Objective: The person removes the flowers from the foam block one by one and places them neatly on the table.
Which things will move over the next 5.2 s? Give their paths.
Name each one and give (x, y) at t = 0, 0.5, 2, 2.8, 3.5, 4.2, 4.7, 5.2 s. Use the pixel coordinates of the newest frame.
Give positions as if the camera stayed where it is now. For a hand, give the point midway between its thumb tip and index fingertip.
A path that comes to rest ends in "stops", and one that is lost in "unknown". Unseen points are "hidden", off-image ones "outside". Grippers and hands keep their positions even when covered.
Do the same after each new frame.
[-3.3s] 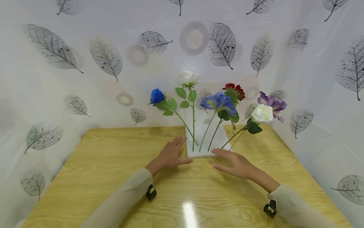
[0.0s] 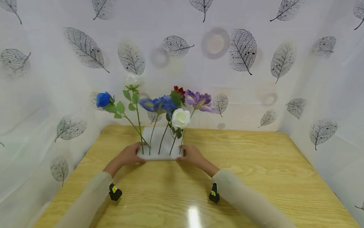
right hand: (177, 154) (174, 151) (178, 137) (177, 137) (178, 136) (181, 134) (185, 135) (188, 143)

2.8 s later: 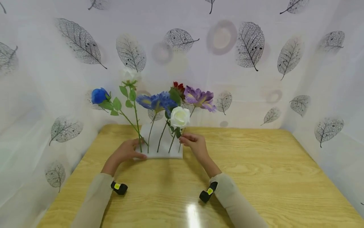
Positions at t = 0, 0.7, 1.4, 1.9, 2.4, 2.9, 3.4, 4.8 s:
purple flower: (196, 104) (199, 104) (202, 100) (205, 101) (202, 108) (199, 117) (197, 128) (193, 132)
right hand: (180, 137) (181, 136) (184, 133) (189, 134) (192, 143) (194, 151) (193, 157) (191, 161)

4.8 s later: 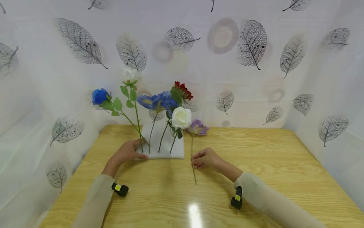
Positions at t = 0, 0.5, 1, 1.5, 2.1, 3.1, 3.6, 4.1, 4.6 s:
right hand: (192, 162) (192, 161) (194, 159) (191, 142) (178, 140) (172, 146) stops

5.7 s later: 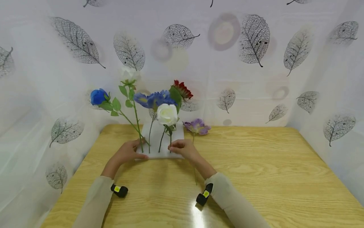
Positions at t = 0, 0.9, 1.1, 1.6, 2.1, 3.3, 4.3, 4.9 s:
white rose with dark leaves: (169, 126) (176, 119) (176, 119) (180, 117) (180, 120) (185, 112) (192, 111) (209, 117)
right hand: (169, 148) (170, 147) (171, 147) (172, 146) (173, 146) (175, 146) (185, 155) (201, 160)

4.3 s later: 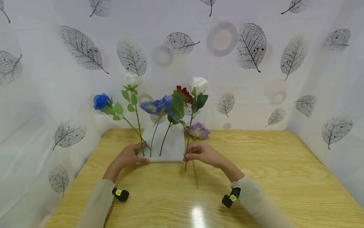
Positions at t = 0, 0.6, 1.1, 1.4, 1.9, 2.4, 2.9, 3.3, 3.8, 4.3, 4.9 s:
white rose with dark leaves: (192, 115) (209, 121) (218, 127) (220, 133) (216, 139) (214, 143) (211, 145) stops
right hand: (185, 157) (202, 163) (214, 169) (218, 172) (218, 175) (218, 176) (215, 177) (213, 177) stops

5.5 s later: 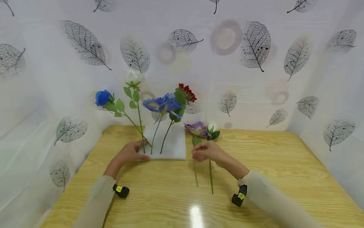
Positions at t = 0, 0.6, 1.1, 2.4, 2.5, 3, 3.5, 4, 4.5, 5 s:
red flower with green leaves: (181, 101) (181, 101) (181, 101) (182, 102) (182, 102) (185, 102) (191, 103) (194, 106) (199, 108) (204, 110)
right hand: (192, 154) (173, 144) (165, 145) (161, 145) (161, 145) (162, 144) (164, 140) (169, 143) (176, 146) (189, 152)

